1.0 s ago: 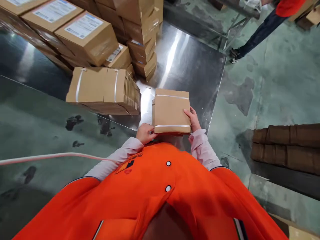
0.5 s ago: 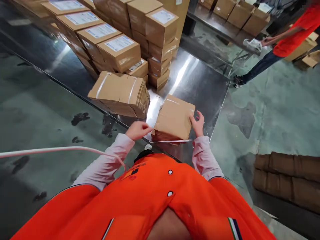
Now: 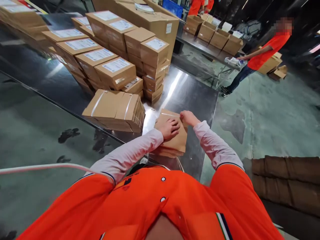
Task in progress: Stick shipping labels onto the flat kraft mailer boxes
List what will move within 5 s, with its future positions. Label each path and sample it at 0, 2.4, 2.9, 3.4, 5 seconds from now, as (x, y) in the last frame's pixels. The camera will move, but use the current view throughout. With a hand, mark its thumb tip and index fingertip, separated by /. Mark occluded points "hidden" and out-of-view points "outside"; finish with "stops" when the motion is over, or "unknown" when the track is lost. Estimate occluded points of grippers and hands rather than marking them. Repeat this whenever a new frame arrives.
stack of flat kraft mailer boxes: (170, 133) (176, 128) (171, 137) (171, 134) (174, 132)
white plastic straps: (178, 162) (128, 90) (162, 121) (162, 118) hidden
left hand: (178, 132)/(180, 129) (99, 80)/(104, 81) (189, 136)/(188, 138) (186, 130)/(186, 132) unknown
right hand: (184, 119)/(181, 119) (197, 106)/(195, 106) (168, 165)/(164, 159) (176, 184)/(178, 191) (202, 182)/(211, 158)

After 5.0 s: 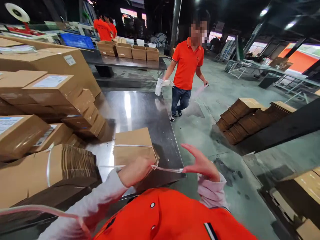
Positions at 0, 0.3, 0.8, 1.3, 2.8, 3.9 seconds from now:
white plastic straps: hidden (160, 179) (100, 134) (118, 223) (139, 215) (153, 223)
right hand: (179, 175)/(177, 148) (156, 194)/(152, 173) (122, 188)/(130, 166) (115, 210)/(133, 167) outside/(135, 222) (152, 225)/(155, 214)

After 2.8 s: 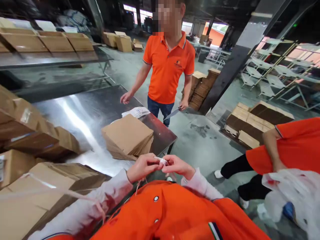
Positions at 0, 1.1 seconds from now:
white plastic straps: (162, 162) (173, 161)
left hand: (161, 166)/(159, 169) (175, 163)/(168, 169)
right hand: (162, 173)/(161, 168) (172, 164)/(170, 159)

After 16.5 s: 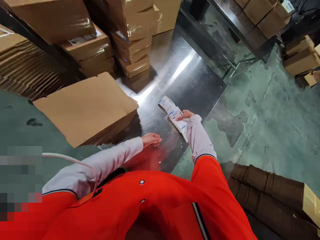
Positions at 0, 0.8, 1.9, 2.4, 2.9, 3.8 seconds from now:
strip of white shipping labels: (174, 116) (159, 140) outside outside (70, 109) (44, 227)
left hand: (163, 141)/(161, 138) (160, 135)/(162, 130) outside unknown
right hand: (176, 121)/(180, 115) (160, 133)/(159, 129) outside outside (70, 99)/(64, 101) (32, 230)/(35, 208)

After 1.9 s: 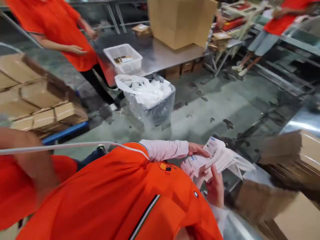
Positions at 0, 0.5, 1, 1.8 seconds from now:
strip of white shipping labels: (215, 159) (225, 159) (314, 214) (251, 215)
left hand: (209, 160)/(214, 156) (244, 160)/(244, 153) outside (260, 197)/(261, 194)
right hand: (211, 167)/(210, 159) (233, 160)/(229, 152) outside/(313, 206) (271, 227)/(256, 204)

